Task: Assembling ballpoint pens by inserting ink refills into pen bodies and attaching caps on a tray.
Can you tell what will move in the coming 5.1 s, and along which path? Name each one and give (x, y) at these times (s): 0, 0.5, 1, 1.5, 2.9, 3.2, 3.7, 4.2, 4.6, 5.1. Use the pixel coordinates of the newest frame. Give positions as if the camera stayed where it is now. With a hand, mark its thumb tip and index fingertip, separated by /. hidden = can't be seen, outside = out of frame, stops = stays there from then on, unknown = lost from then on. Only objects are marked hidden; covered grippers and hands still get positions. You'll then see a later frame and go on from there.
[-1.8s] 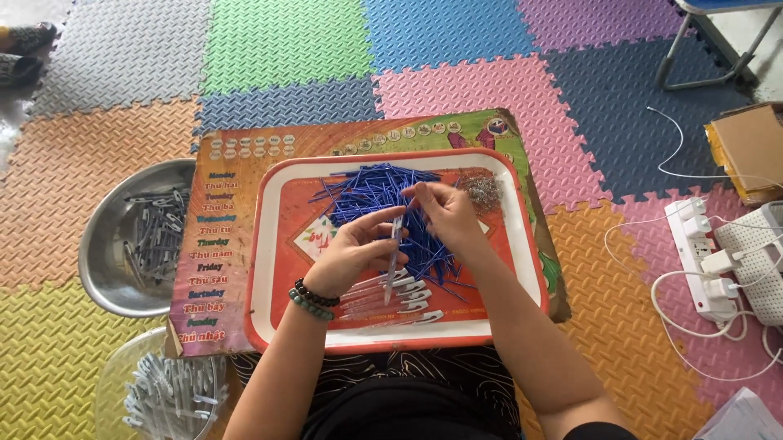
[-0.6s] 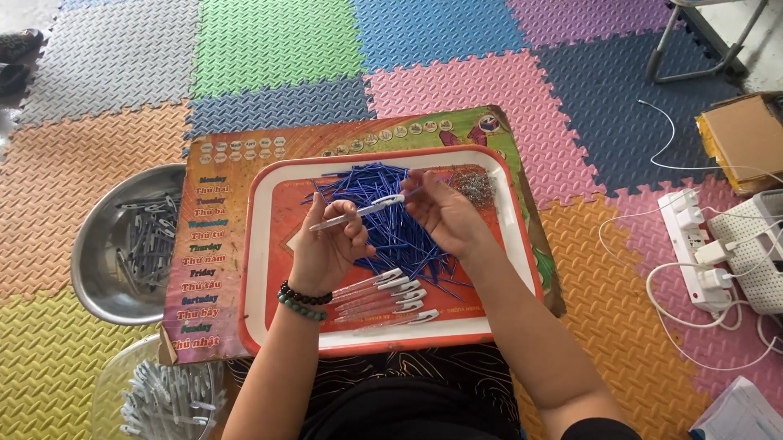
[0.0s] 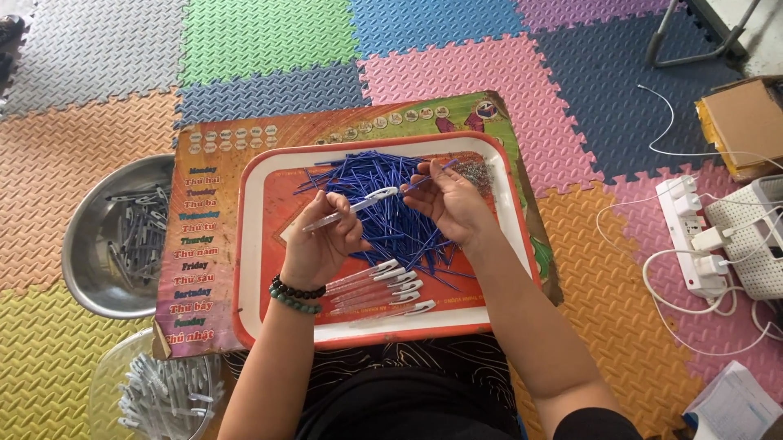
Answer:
clear pen with white clip: (351, 209) (357, 208) (356, 255) hidden hidden hidden hidden hidden hidden hidden
bunch of clear pen barrels: (379, 290) (379, 290) (379, 290) (383, 299) (201, 285) (211, 286) stops
bunch of blue and white pens: hidden hidden hidden hidden hidden hidden (265, 138) (269, 177) (237, 185) (175, 130)
blue ink refill: (432, 176) (422, 179) (489, 141) (487, 142) (585, 196) (628, 254) (675, 311) (665, 302) (656, 294) (616, 225)
left hand: (314, 192)/(342, 206) (323, 198)/(345, 208) (337, 287)/(349, 258) (377, 323)/(368, 291) (220, 298)/(179, 288) (199, 209)/(178, 184) (284, 138)/(300, 115) (281, 188)/(288, 186) (260, 182)/(250, 176) (152, 116)/(157, 114)
right hand: (439, 160)/(423, 166) (409, 183)/(403, 177) (472, 157)/(475, 155) (473, 156)/(473, 154) (563, 206)/(562, 194) (612, 248)/(614, 244) (686, 290)/(681, 284) (694, 317)/(693, 305) (634, 289)/(634, 287) (589, 222)/(589, 221)

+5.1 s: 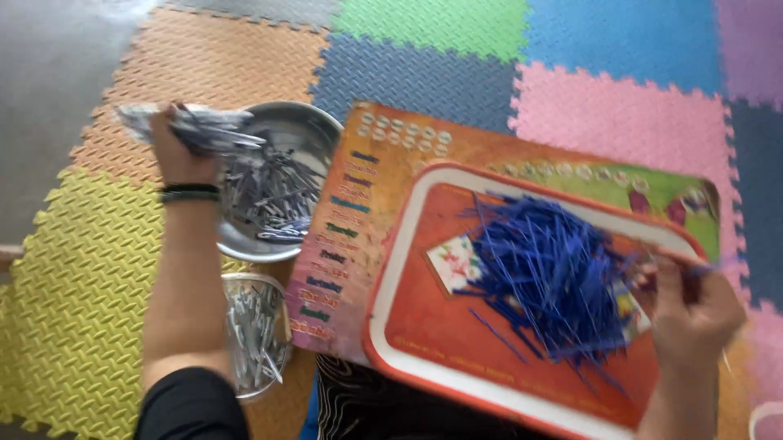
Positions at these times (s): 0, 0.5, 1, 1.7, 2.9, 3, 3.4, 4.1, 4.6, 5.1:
bunch of blue and white pens: (193, 128) (343, 216) (311, 212) (315, 220) stops
clear pen with white clip: hidden hidden hidden hidden (368, 239) (391, 276) (379, 240) (411, 232) stops
left hand: (167, 109)/(172, 106) (373, 207)/(362, 195) (327, 179)/(276, 151) (292, 191)/(285, 175) (375, 256)/(378, 235) (414, 301)/(408, 264) (395, 250)/(390, 229) (412, 233)/(410, 189) stops
right hand: (664, 261)/(663, 259) (509, 248)/(492, 232) (424, 259)/(407, 242) (398, 300)/(405, 283) (466, 278)/(466, 263) (462, 266)/(463, 254) (448, 248)/(449, 236) (433, 208)/(438, 197) (420, 223)/(427, 216) (421, 220)/(431, 216)

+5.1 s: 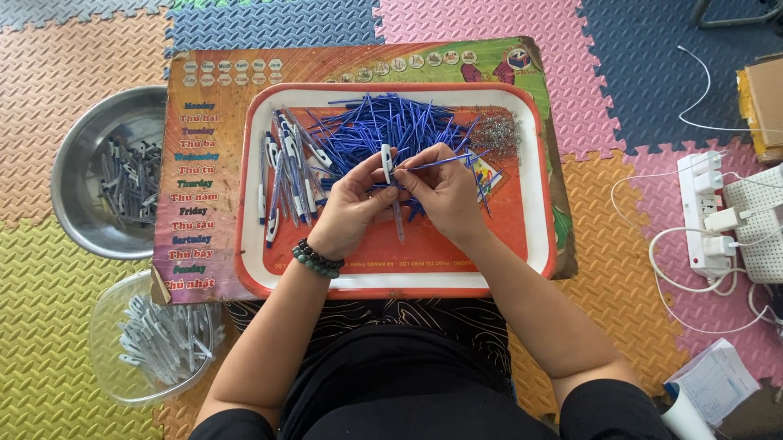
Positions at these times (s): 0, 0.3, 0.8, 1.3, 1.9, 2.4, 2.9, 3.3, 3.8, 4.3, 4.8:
clear pen with white clip: (394, 192) (393, 191) (396, 202) (405, 218) (408, 227) (398, 225) (363, 198) (354, 204) (380, 217) (401, 233) (399, 252)
blue ink refill: (436, 163) (438, 164) (462, 147) (444, 159) (481, 132) (461, 137) (421, 173) (459, 156) (507, 135) (555, 114) (554, 113)
blue ink refill: hidden hidden hidden hidden hidden hidden hidden (436, 153) (462, 136) (553, 112) (553, 113)
left hand: (394, 190)/(389, 148) (394, 190)/(387, 146) (399, 198)/(397, 164) (407, 214)/(412, 180) (408, 225)/(420, 195) (402, 210)/(407, 170) (370, 180)/(384, 176) (365, 181)/(379, 173) (388, 194)/(394, 163) (412, 240)/(416, 229) (420, 261)/(412, 246)
right hand: (399, 174)/(409, 170) (396, 171)/(408, 170) (425, 158)/(421, 143) (410, 158)/(415, 167) (454, 126)/(437, 127) (432, 142)/(430, 135) (407, 171)/(403, 183) (448, 138)/(431, 150) (461, 132)/(461, 136) (531, 109)/(534, 113) (539, 110)/(536, 113)

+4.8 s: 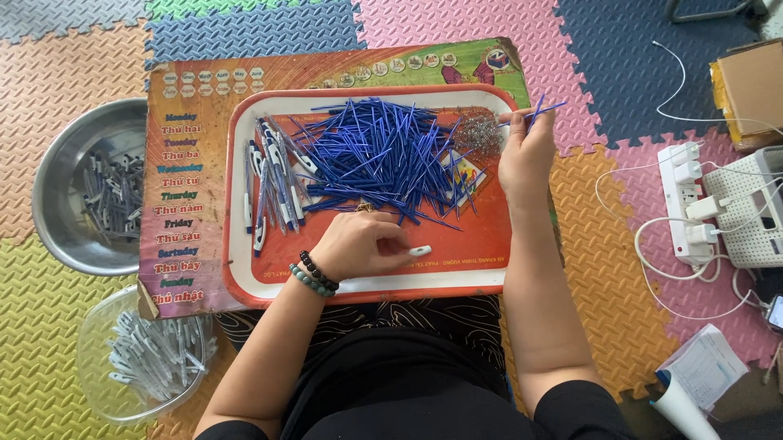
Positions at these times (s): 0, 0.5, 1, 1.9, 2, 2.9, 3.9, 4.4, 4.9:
clear pen with white clip: hidden hidden hidden (383, 200) (383, 200) (384, 202) (391, 212) (397, 230) (379, 226)
blue ink refill: (533, 114) (504, 124) (474, 135) (425, 158) (423, 157) (425, 171) hidden hidden hidden
left hand: (410, 263)/(402, 249) (291, 163)/(296, 157) (298, 158)/(311, 161) (384, 204)/(375, 157) (382, 201)/(372, 157) (384, 200)/(370, 157) (395, 214)/(390, 174) (398, 226)/(406, 187) (379, 200)/(388, 174)
right hand: (519, 111)/(517, 114) (430, 151)/(437, 147) (484, 116)/(444, 134) (389, 175)/(395, 169) (392, 172)/(397, 167) (382, 184)/(393, 179) (406, 152)/(403, 163) (455, 115)/(442, 120) (408, 155)/(388, 166)

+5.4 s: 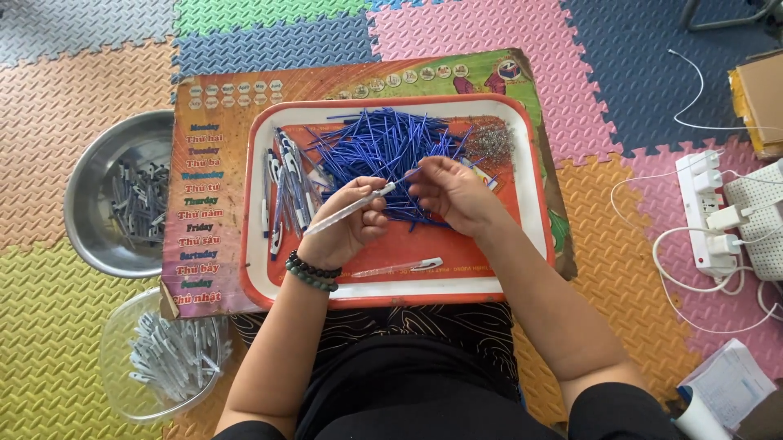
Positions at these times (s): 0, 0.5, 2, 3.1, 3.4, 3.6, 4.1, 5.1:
clear pen with white clip: (350, 209) (354, 215) (381, 261) stops
clear pen with white clip: hidden hidden (333, 158) (401, 195) stops
blue ink refill: (410, 174) (416, 168) (506, 128) (443, 172) (439, 175) (437, 186) (438, 181) (442, 171)
left hand: (362, 187)/(378, 180) (367, 191)/(383, 181) (336, 152)/(335, 132) (398, 193)/(393, 152) (399, 192)/(392, 151) (399, 193)/(393, 153) (392, 190)/(391, 154) (399, 194)/(393, 157)
right hand: (429, 160)/(424, 163) (425, 160)/(417, 159) (477, 136)/(483, 133) (400, 181)/(410, 177) (398, 182)/(407, 179) (399, 186)/(403, 184) (419, 192)/(429, 139) (402, 179)/(411, 175)

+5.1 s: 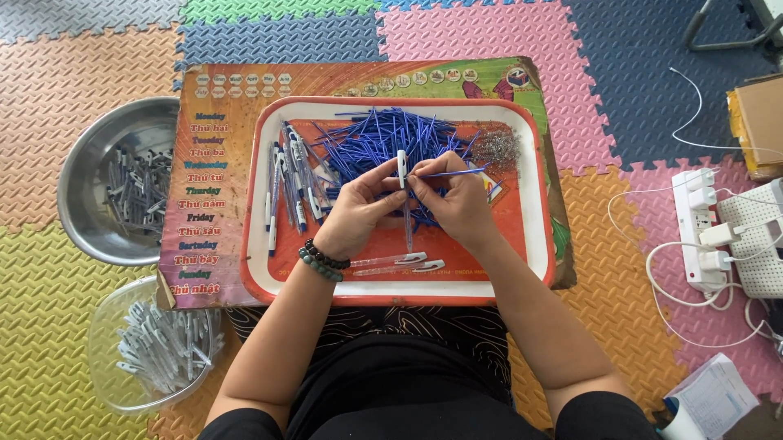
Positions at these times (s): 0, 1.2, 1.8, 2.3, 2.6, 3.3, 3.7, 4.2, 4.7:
blue ink refill: (449, 174) (451, 167) (443, 179) (434, 191) (429, 194) (429, 198) (437, 192) (431, 197) (436, 186)
left hand: (404, 195)/(400, 157) (403, 200)/(395, 153) (403, 199)/(390, 147) (376, 164)/(391, 155) (376, 164)/(381, 162) (371, 162)/(378, 162) (368, 162)/(374, 161) (370, 164)/(373, 164) (346, 142)/(352, 141)
right hand: (409, 180)/(418, 177) (409, 182)/(421, 178) (402, 190)/(411, 184) (398, 196)/(404, 190) (396, 201)/(400, 195) (393, 202)/(397, 196) (398, 197)/(406, 192) (397, 199)/(401, 195) (403, 189)/(409, 175)

